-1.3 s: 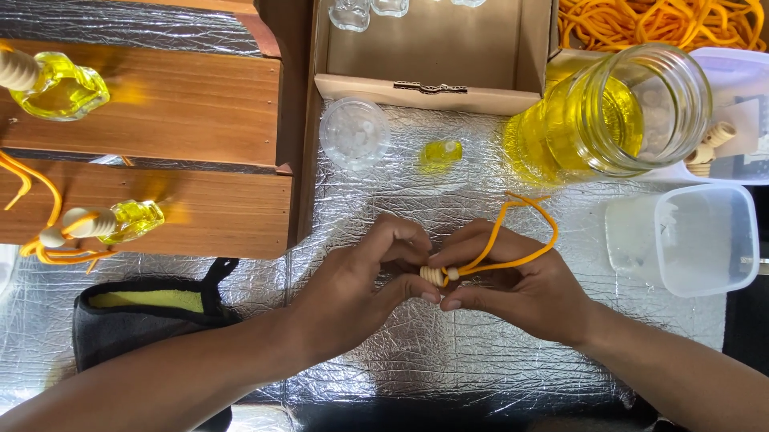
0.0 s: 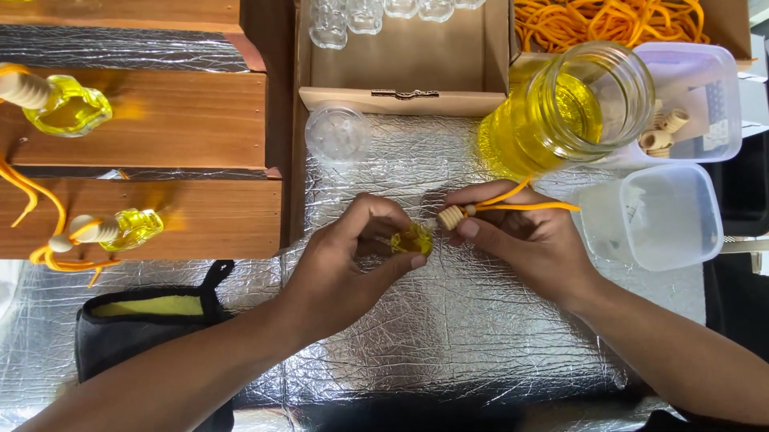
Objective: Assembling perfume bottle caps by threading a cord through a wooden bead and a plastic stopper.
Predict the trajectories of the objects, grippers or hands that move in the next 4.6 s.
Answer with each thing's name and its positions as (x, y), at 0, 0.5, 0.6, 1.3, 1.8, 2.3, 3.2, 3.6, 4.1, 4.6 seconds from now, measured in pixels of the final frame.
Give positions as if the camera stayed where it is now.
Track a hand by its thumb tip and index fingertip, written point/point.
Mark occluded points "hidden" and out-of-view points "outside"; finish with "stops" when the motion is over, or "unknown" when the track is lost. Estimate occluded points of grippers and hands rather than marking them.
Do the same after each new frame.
small glass bottle of yellow liquid: (412, 241) (419, 251) (419, 251) (418, 249) (420, 252) (427, 253) (429, 259) (420, 259) stops
wooden cap with orange cord and bead: (452, 217) (440, 232) (440, 233) (439, 232) (444, 236) (445, 230) (445, 236) (437, 245) stops
left hand: (421, 263)/(409, 230) (424, 267)/(414, 243) (424, 267)/(413, 244) (426, 264)/(420, 241) (429, 270)/(421, 243) (428, 276)/(416, 232) (427, 274)/(421, 233) (430, 275)/(418, 252) (435, 294)/(410, 243) (430, 281)/(426, 264)
right hand: (463, 229)/(449, 201) (455, 238)/(447, 194) (451, 240)/(445, 193) (451, 242)/(451, 208) (450, 248)/(459, 196) (452, 243)/(458, 200) (453, 249)/(459, 207) (444, 260)/(459, 204) (447, 266)/(461, 212) (443, 263)/(461, 213)

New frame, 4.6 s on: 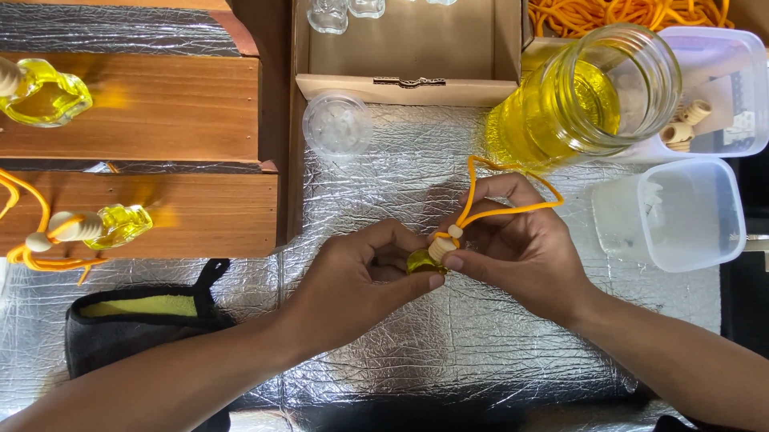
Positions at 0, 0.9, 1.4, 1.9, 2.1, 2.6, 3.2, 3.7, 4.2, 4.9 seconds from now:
small glass bottle of yellow liquid: (424, 263) (441, 276) (424, 273) (432, 275) (429, 283) (424, 283) (445, 262) (433, 264) (426, 233) (422, 171)
wooden cap with orange cord and bead: (442, 248) (454, 251) (445, 257) (447, 259) (450, 264) (448, 267) (454, 236) (449, 245) (436, 208) (434, 156)
left hand: (437, 282)/(432, 264) (435, 288)/(435, 268) (447, 301)/(416, 250) (444, 296)/(461, 259) (447, 305)/(452, 288) (448, 300)/(448, 286) (428, 273)/(441, 251) (434, 289)/(433, 260) (433, 280)/(411, 200) (420, 284)/(427, 280)
right hand: (450, 263)/(469, 210) (462, 272)/(453, 242) (450, 278)/(442, 254) (453, 274)/(428, 247) (449, 282)/(432, 261) (447, 286)/(433, 262) (457, 248)/(437, 232) (449, 257)/(433, 245) (445, 246)/(442, 217) (441, 177)/(439, 153)

